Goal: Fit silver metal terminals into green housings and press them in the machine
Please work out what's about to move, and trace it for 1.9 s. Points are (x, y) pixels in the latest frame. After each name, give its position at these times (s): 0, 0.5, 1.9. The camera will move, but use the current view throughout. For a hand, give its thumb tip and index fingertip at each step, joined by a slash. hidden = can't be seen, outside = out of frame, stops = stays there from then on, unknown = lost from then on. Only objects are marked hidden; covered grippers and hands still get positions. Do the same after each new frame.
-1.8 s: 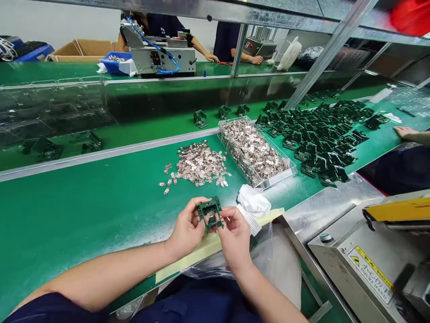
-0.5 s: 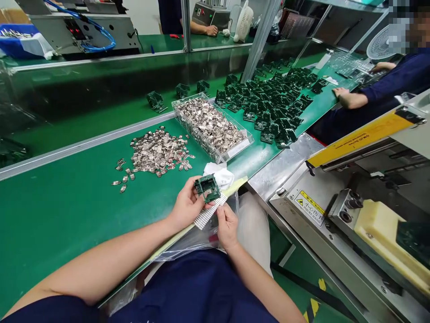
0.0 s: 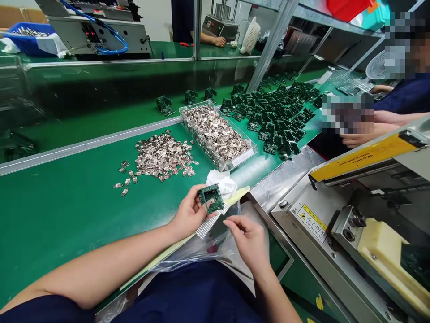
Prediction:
green plastic housing: (417, 263) (417, 263) outside
left hand: (214, 202)/(209, 191) (209, 206)/(211, 192) outside
right hand: (225, 221)/(222, 224) (214, 204)/(212, 206) unknown

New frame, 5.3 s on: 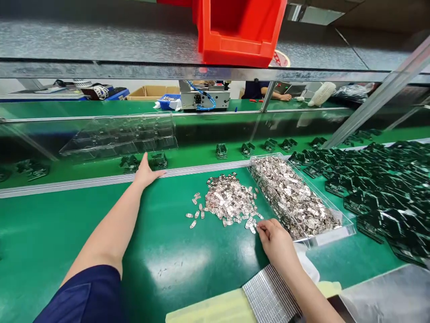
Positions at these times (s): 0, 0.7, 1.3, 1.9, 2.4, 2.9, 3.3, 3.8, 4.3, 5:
green plastic housing: (158, 161) (166, 156) (191, 178) (247, 225) (277, 273) (280, 273) (280, 278) (275, 278) (283, 296) outside
small silver metal terminal: (256, 226) (262, 224) (271, 247) (295, 274) (299, 296) (280, 283) hidden hidden hidden hidden
right hand: (261, 227)/(257, 228) (264, 225)/(265, 228) (276, 248)/(270, 245) (314, 298)/(300, 282) (313, 316)/(304, 301) (287, 290)/(282, 288) (280, 284)/(278, 284) (278, 282)/(279, 285) (282, 293)/(288, 303) outside

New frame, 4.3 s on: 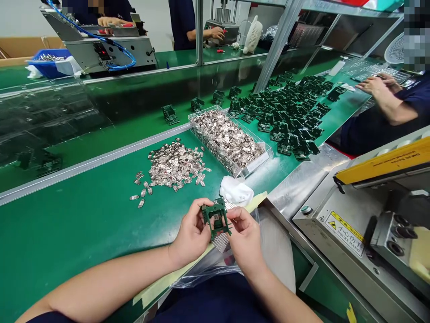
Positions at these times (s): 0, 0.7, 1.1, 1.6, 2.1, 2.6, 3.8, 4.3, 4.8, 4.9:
green plastic housing: (216, 218) (229, 234) (232, 205) (234, 204) (235, 206) (235, 205) (234, 205) (233, 204) (236, 207) (236, 206)
left hand: (217, 218)/(212, 207) (232, 236)/(224, 221) (237, 211)/(227, 197) (239, 208)/(228, 195) (238, 210)/(229, 197) (238, 211)/(231, 196) (235, 210)/(229, 195) (237, 208)/(229, 195) (234, 211)/(231, 197) (233, 211)/(231, 197)
right hand: (219, 216)/(225, 220) (233, 236)/(239, 239) (253, 231)/(248, 233) (242, 223)/(238, 232) (246, 222)/(239, 233) (250, 219)/(243, 231) (234, 237)/(228, 252) (237, 240)/(237, 250) (241, 213)/(236, 215) (240, 211)/(236, 214)

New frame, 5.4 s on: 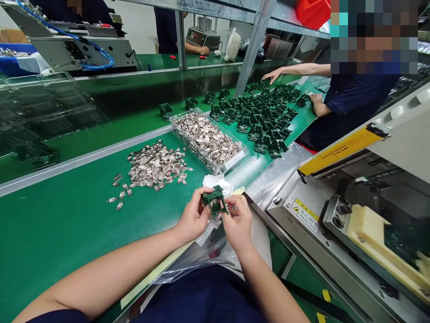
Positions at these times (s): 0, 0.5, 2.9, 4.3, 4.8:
green plastic housing: (406, 247) (406, 247) (127, 118) (138, 116) (138, 116)
green plastic housing: (215, 201) (371, 295) hidden hidden hidden
green plastic housing: (40, 155) (40, 155) (40, 155) (48, 140) (14, 152)
left hand: (213, 204)/(212, 192) (311, 254)/(317, 227) (140, 124)/(126, 115) (80, 155)/(46, 142) (83, 159)/(66, 164)
right hand: (225, 205)/(223, 205) outside/(388, 269) (235, 203)/(232, 201) (195, 172)/(193, 172) (198, 174)/(195, 174)

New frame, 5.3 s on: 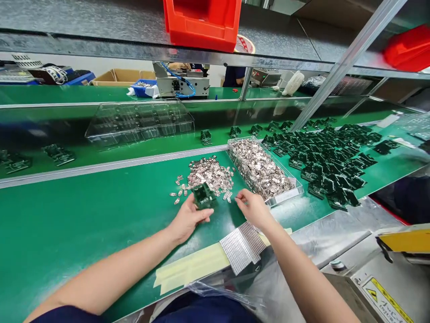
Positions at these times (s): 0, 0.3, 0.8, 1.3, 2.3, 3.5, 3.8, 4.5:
green plastic housing: (204, 196) (218, 218) (220, 222) (222, 225) (226, 238) (265, 229) (266, 231) (272, 243)
small silver metal terminal: (234, 198) (229, 225) (226, 228) hidden hidden hidden hidden hidden
left hand: (213, 209)/(203, 197) (223, 231)/(219, 206) (222, 236)/(222, 212) (222, 238)/(224, 215) (226, 238)/(224, 222) (265, 233)/(255, 217) (264, 234)/(257, 218) (263, 245)/(265, 227)
right hand: (237, 200)/(236, 203) (235, 228)/(230, 227) (230, 231)/(225, 229) (227, 230)/(226, 236) (227, 240)/(234, 244) (251, 263)/(243, 276) (260, 267)/(257, 271) (269, 244)/(269, 255)

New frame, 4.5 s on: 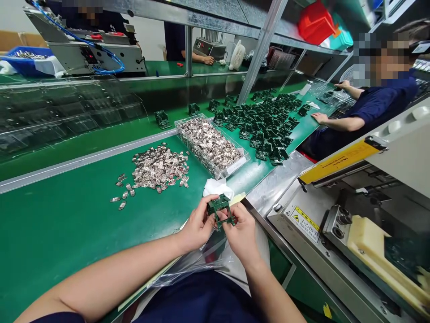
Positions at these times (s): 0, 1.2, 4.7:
green plastic housing: (407, 258) outside (133, 119)
green plastic housing: (221, 211) outside hidden
left hand: (218, 215)/(219, 198) outside (61, 248)/outside
right hand: (223, 212)/(224, 221) outside (193, 181)/(189, 180)

